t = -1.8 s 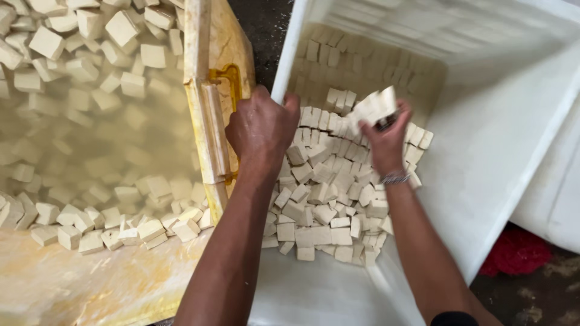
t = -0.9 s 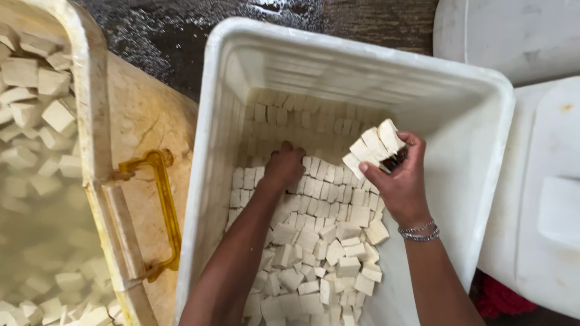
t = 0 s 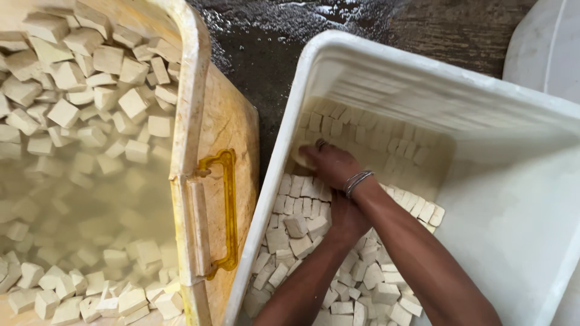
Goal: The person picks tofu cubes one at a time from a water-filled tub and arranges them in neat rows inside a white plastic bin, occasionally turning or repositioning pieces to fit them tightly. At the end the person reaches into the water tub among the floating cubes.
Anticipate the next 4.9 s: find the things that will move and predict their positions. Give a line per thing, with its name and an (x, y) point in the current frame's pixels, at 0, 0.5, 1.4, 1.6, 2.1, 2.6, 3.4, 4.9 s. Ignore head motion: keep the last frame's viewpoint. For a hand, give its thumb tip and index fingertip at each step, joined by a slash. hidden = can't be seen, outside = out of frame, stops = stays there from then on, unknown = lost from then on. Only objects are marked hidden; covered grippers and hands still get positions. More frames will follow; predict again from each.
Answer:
left hand: (384, 201)/(368, 177) (313, 140)/(311, 151) (328, 125)/(325, 126) (330, 151)/(320, 144) (338, 179)/(315, 172) (315, 172)/(307, 154) (338, 179)/(333, 171) (309, 201)/(305, 189)
right hand: (315, 163)/(300, 149) (329, 173)/(322, 159) (290, 232)/(296, 221) (299, 236)/(304, 230) (295, 141)/(299, 137) (339, 145)/(336, 140) (358, 182)/(356, 179) (380, 292)/(385, 278)

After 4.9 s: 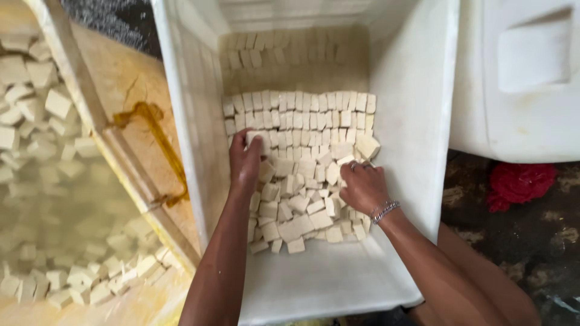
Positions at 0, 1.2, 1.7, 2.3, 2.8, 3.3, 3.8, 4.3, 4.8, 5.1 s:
stack of white tofu pieces: (346, 170) (337, 196) (337, 197) (314, 220) (310, 219) (312, 206) (344, 72) hidden hidden hidden
stack of white tofu pieces: hidden (275, 195) (275, 196) (277, 194) (291, 228) (294, 235) (307, 245) (329, 91) (340, 82) (331, 87)
left hand: (259, 138)/(253, 130) (278, 200)/(268, 189) (279, 201)/(272, 190) (287, 204)/(277, 184) (291, 240)/(289, 218) (296, 248)/(288, 228) (305, 256)/(304, 234) (332, 97)/(322, 86) (343, 96)/(333, 76) (322, 92)/(328, 78)
right hand: (346, 190)/(347, 178) (327, 197)/(343, 186) (320, 198)/(346, 183) (326, 224)/(309, 217) (326, 221)/(302, 223) (322, 220)/(308, 202) (365, 80)/(336, 74) (342, 92)/(332, 79) (344, 91)/(333, 78) (332, 89)/(331, 76)

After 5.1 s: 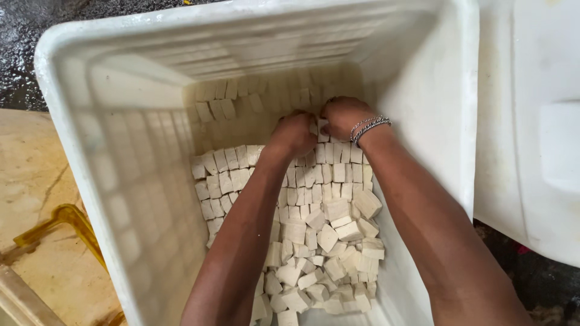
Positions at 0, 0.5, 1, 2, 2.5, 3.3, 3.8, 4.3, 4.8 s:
stack of white tofu pieces: hidden hidden hidden (348, 209) (377, 238) (380, 235) (354, 219) (360, 215) (339, 209)
stack of white tofu pieces: hidden hidden hidden (266, 217) (285, 224) (306, 270) (322, 305) (275, 274) (269, 155)
left hand: (310, 135)/(317, 117) (325, 127)/(326, 113) (268, 178)/(270, 165) (274, 218)/(266, 199) (289, 226)/(283, 205) (324, 279)/(324, 268) (332, 314)/(323, 277) (276, 261)/(276, 243) (282, 152)/(270, 137)
right hand: (321, 131)/(320, 114) (334, 131)/(331, 126) (361, 190)/(364, 188) (343, 216)/(356, 200) (366, 247)/(383, 238) (373, 240)/(392, 227) (345, 227)/(360, 216) (352, 217)/(374, 203) (333, 234)/(339, 208)

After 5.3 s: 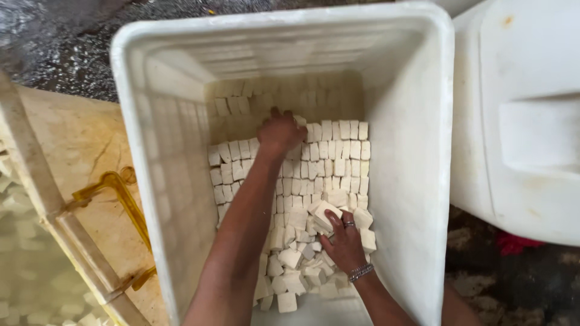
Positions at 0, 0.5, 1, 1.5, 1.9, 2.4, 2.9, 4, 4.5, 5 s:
stack of white tofu pieces: (328, 216) (345, 208) (361, 201) (346, 190) (349, 171) (243, 127) hidden (255, 133) stops
stack of white tofu pieces: (298, 123) (293, 126) (287, 130) stops
small stack of white tofu pieces: hidden hidden hidden hidden hidden hidden hidden (277, 210) (292, 197) (220, 121)
left hand: (301, 128)/(288, 114) (311, 140)/(300, 134) (318, 183)/(318, 168) (295, 204)/(300, 191) (302, 226)/(305, 216) (323, 236)/(324, 222) (314, 229)/(320, 219) (265, 198)/(285, 186) (280, 192)/(286, 178) (186, 140)/(159, 83)
right hand: (322, 237)/(328, 210) (333, 226)/(351, 200) (347, 211)/(373, 194) (331, 203)/(352, 179) (339, 180)/(366, 156) (263, 131)/(246, 123) (258, 157)/(239, 129) (277, 215)/(283, 192) (288, 203)/(303, 181) (234, 127)/(229, 106)

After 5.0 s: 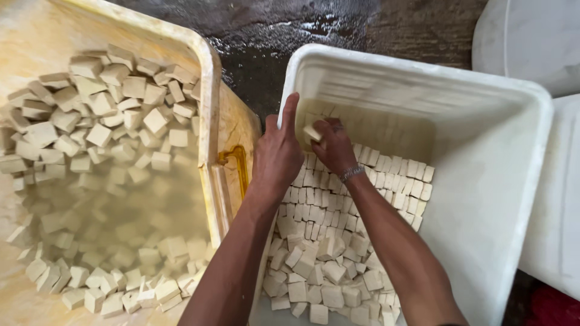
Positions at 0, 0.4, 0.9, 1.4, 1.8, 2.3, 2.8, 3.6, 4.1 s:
small stack of white tofu pieces: (314, 133) (312, 137) (309, 143) (307, 148) stops
stack of white tofu pieces: hidden hidden hidden hidden hidden hidden (368, 227) (354, 234) (368, 236)
stack of white tofu pieces: hidden hidden hidden hidden hidden hidden hidden (303, 238) (330, 243)
left hand: (291, 140)/(293, 90) (297, 137)/(300, 93) (300, 140)/(301, 96) (291, 141)/(299, 94) (290, 140)/(293, 94) (286, 138)/(293, 90) (309, 176)/(324, 156) (310, 239)/(298, 230) (336, 251)/(333, 237)
right hand: (313, 142)/(317, 123) (303, 154)/(306, 146) (295, 153)/(302, 150) (318, 147)/(330, 144) (304, 151)/(312, 150) (352, 155)/(358, 148) (360, 227)/(373, 219) (351, 241)/(352, 229) (364, 244)/(370, 228)

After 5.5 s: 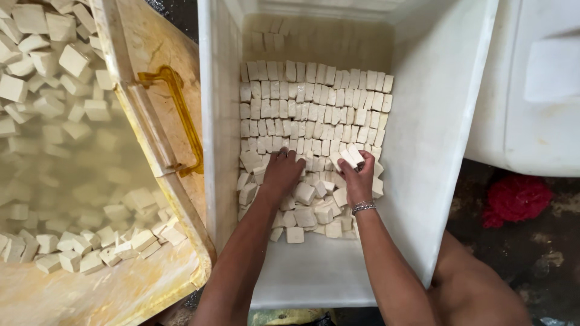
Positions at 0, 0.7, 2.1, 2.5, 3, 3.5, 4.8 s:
stack of white tofu pieces: (350, 158) (298, 178) (360, 75) hidden hidden hidden (374, 57)
stack of white tofu pieces: hidden hidden (338, 74) (350, 72) (340, 70) hidden (338, 53)
left hand: (297, 167)/(300, 161) (280, 188)/(273, 169) (346, 75)/(331, 68) (353, 68)/(344, 52) (336, 77)/(340, 67) (347, 93)/(347, 77) (292, 208)/(295, 196)
right hand: (339, 160)/(355, 151) (296, 200)/(290, 179) (361, 80)/(354, 76) (353, 80)/(357, 73) (348, 75)/(353, 66) (357, 87)/(355, 84) (367, 174)/(366, 172)

